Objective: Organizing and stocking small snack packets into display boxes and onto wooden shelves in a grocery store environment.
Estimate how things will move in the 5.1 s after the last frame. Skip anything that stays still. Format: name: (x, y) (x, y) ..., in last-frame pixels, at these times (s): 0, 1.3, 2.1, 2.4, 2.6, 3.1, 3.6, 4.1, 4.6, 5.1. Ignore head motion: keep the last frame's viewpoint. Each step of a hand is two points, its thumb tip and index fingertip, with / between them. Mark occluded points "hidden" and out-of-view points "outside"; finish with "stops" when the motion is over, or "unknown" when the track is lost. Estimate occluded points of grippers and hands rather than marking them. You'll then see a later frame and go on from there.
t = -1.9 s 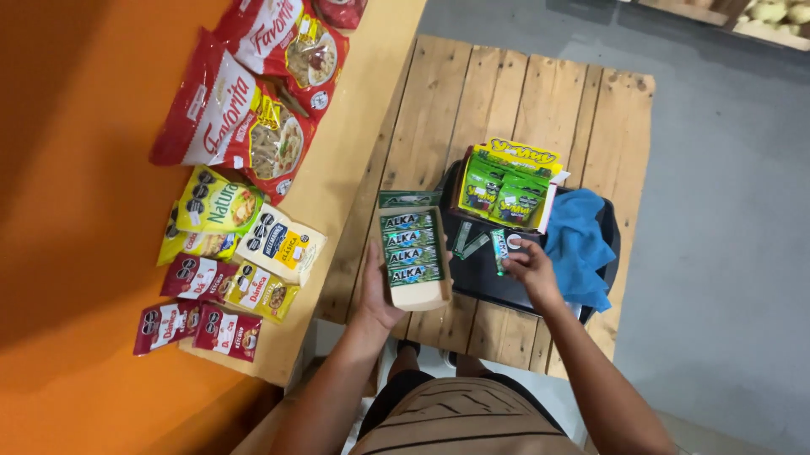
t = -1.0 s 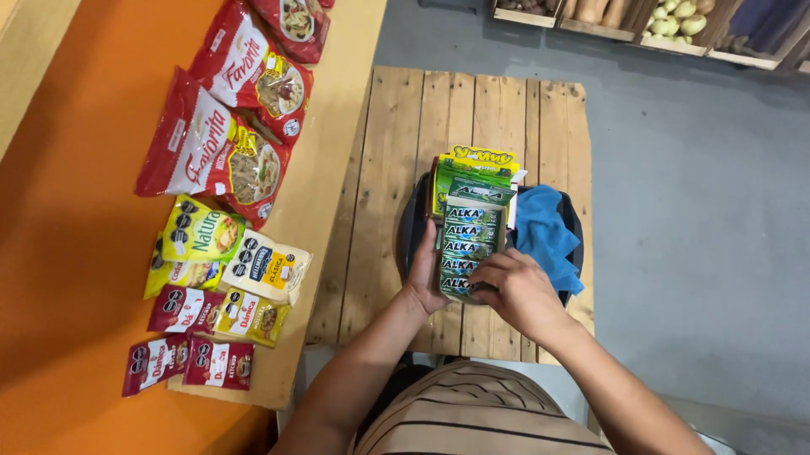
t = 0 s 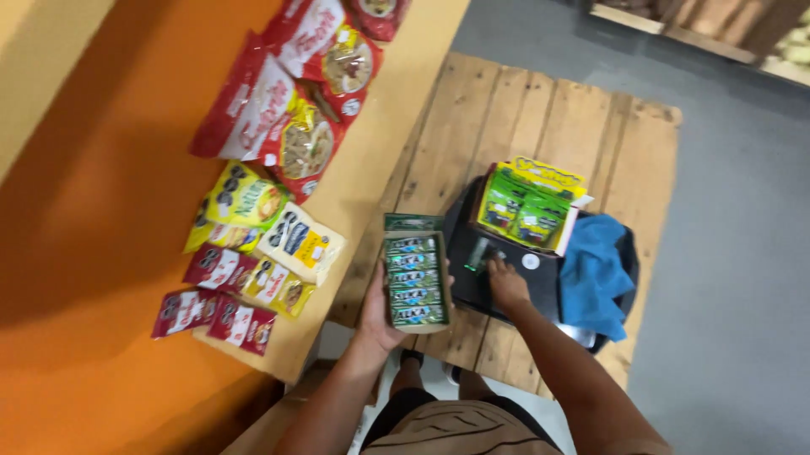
green Alka display box: (416, 276) (520, 309) (425, 262) (433, 260) (448, 259) (574, 301) (678, 376) (767, 400) (650, 318) outside
green Alka candy pack: (418, 315) (502, 349) (422, 301) (430, 298) (443, 297) (547, 341) (633, 407) (715, 451) (677, 411) hidden
green Alka candy pack: (492, 257) (521, 271) (424, 227) (434, 226) (451, 225) (594, 271) (717, 348) outside (623, 254) hidden
green Alka candy pack: (477, 254) (477, 254) (481, 245) (495, 247) (506, 249) (593, 293) (701, 365) outside (655, 323) hidden
left hand: (384, 252)/(432, 250) (500, 258)/(541, 289) (397, 233)/(446, 238) (407, 232)/(450, 238) (424, 229)/(466, 239) (555, 261)/(593, 287) (681, 323)/(717, 370) (750, 330)/(796, 378) (562, 320)/(623, 266) outside/(319, 353)
right hand: (499, 278)/(491, 263) (537, 288)/(536, 286) (469, 270)/(471, 248) (486, 257)/(495, 240) (507, 255)/(528, 234) (603, 301)/(597, 294) (686, 374)/(684, 357) outside outside/(737, 312) outside

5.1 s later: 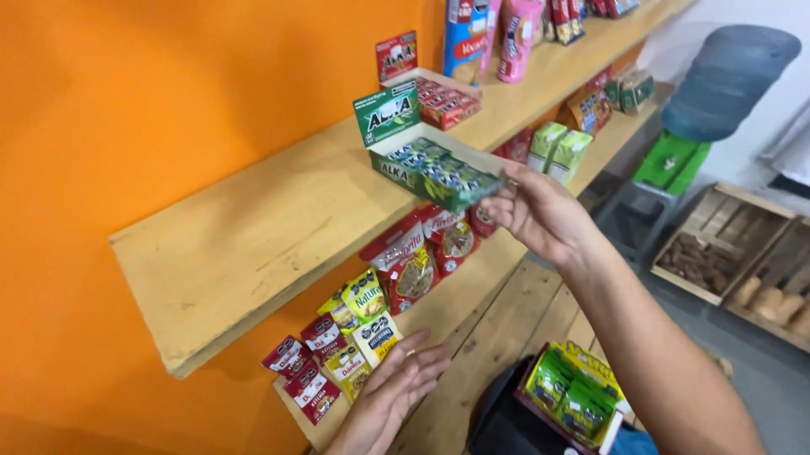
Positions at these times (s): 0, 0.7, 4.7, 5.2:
green Alka display box: (428, 162) (390, 117) (437, 130) (437, 130)
left hand: (417, 361)/(430, 334) (425, 396)/(434, 374) (530, 4)/outside unknown
right hand: (504, 170)/(500, 173) (401, 153)/(446, 117) unknown

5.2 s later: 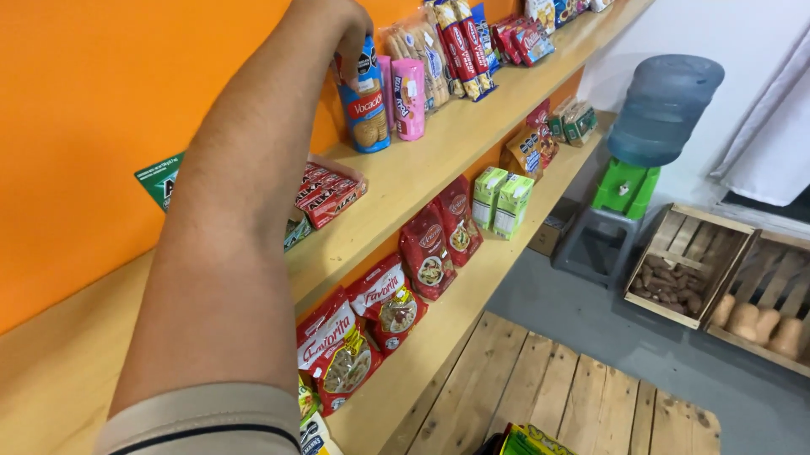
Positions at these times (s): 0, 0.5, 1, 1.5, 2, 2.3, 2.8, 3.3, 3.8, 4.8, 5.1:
green Alka display box: (295, 229) (295, 229) (225, 221) (255, 210) (278, 197) (278, 194) hidden hidden hidden hidden hidden
red Alka display box: (329, 191) (329, 191) (286, 178) (324, 164) (331, 156) (325, 158) hidden hidden hidden hidden hidden
blue Vocación cookie pack: (352, 102) (369, 91) (369, 91) (369, 91) (369, 91) (369, 91) hidden hidden hidden hidden hidden

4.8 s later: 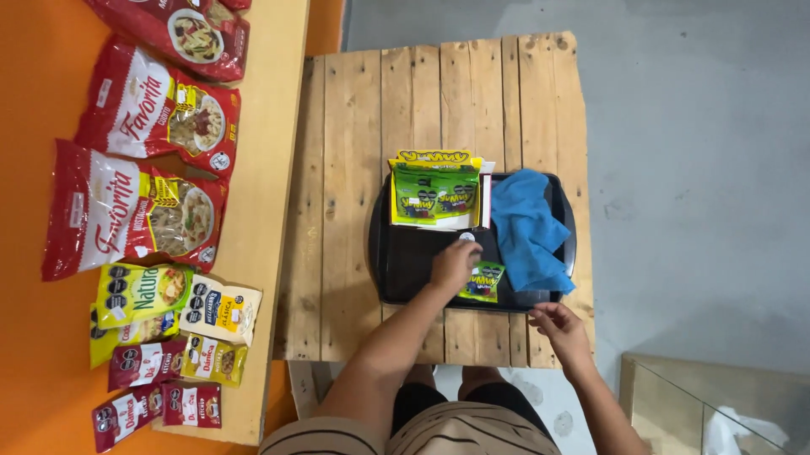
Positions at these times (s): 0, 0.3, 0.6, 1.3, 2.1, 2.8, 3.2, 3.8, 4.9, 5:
green Yummy candy packet: (415, 196) (422, 194) (411, 191) (400, 284) (400, 284) (400, 284) (400, 284) hidden hidden hidden
green Yummy candy packet: hidden hidden hidden (421, 193) (448, 280) (441, 286) stops
green Yummy candy packet: hidden hidden hidden hidden (414, 191) (418, 192) (413, 263) (398, 283) stops
green Yummy candy packet: hidden hidden hidden hidden (452, 191) (452, 191) (452, 191) (439, 194) (476, 276) (478, 275)
left hand: (475, 256)/(480, 251) (414, 186)/(415, 182) (403, 222)/(420, 207) (434, 194)/(423, 184) (441, 262)/(443, 256) (405, 188)/(409, 182) (401, 245)/(406, 241) (380, 275)/(381, 268) (415, 189)/(419, 178) (410, 182)/(414, 176)
right hand: (535, 312)/(534, 311) (544, 326)/(540, 326) (553, 337)/(550, 336) (535, 346)/(532, 345) (534, 364)/(532, 360) (543, 371)/(540, 369) (518, 356)/(516, 355) (448, 195)/(446, 195) (488, 266)/(484, 257) (493, 266)/(491, 256)

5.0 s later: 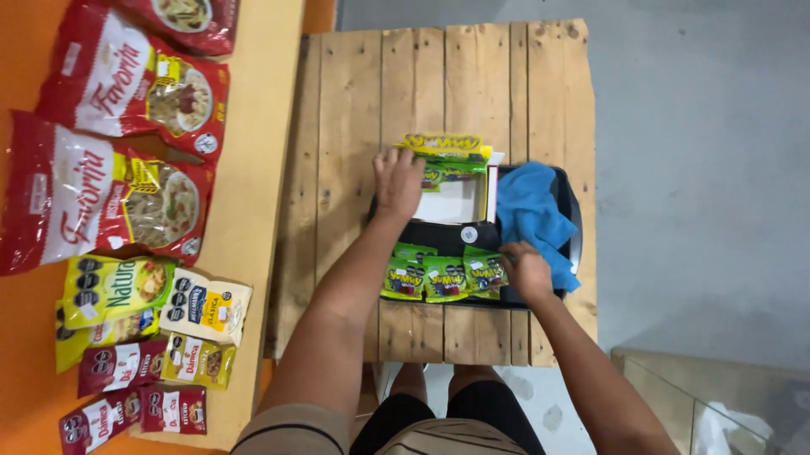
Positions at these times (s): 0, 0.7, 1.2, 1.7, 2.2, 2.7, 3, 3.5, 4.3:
yellow Yummy display box: (449, 181) (449, 181) (449, 181) (449, 181) (449, 181) (449, 181) (443, 186) (477, 289) (509, 417)
blue cloth: (535, 220) (535, 220) (535, 220) (535, 220) (535, 220) (540, 226) (572, 238) (563, 299) outside
green Yummy candy packet: (430, 176) (423, 279) (399, 254) (405, 251) (405, 251) hidden hidden hidden hidden
green Yummy candy packet: (464, 168) (464, 168) (455, 183) (448, 285) (454, 292) (454, 292) (454, 292) hidden hidden
green Yummy candy packet: hidden (417, 171) (417, 171) (422, 171) (438, 192) (401, 240) (397, 237) hidden hidden
left hand: (419, 170)/(423, 164) (418, 267)/(424, 259) (388, 244)/(386, 234) (407, 195)/(412, 179) (428, 189)/(429, 182) (438, 252)/(440, 239) (452, 228)/(450, 229) (528, 358)/(549, 345) (539, 449)/(581, 404)
right hand: (502, 261)/(500, 251) (496, 220)/(494, 211) (474, 181)/(471, 182) (464, 265)/(460, 260) (551, 306)/(546, 302) (524, 252)/(528, 230) (575, 243)/(590, 224) (530, 312)/(577, 240) outside/(545, 405)

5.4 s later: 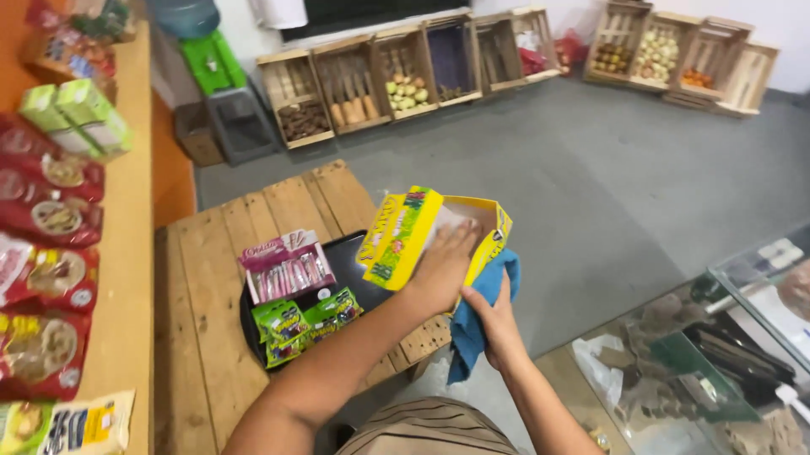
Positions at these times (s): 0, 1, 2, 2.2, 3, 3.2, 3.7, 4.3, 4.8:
yellow Yummy display box: (437, 240) (433, 254) (290, 267) (301, 252) (332, 275) (328, 274) (301, 280) (274, 317) (285, 307)
blue cloth: (478, 316) (470, 314) (344, 319) (342, 314) (350, 266) (320, 271) (315, 271) (291, 339) (241, 264)
left hand: (466, 267)/(479, 244) (352, 291)/(412, 273) (250, 249)/(291, 249) (233, 272)/(254, 252) (285, 282)/(288, 266) (272, 277)/(276, 265) (239, 284)/(254, 281) (229, 294)/(242, 297) (212, 304)/(218, 289)
right hand: (457, 279)/(500, 255) (461, 287)/(466, 260) (316, 290)/(337, 276) (332, 280)/(351, 269) (311, 288)/(321, 262) (292, 302)/(289, 279) (296, 296)/(288, 282) (236, 342)/(231, 322) (207, 323)/(200, 282)

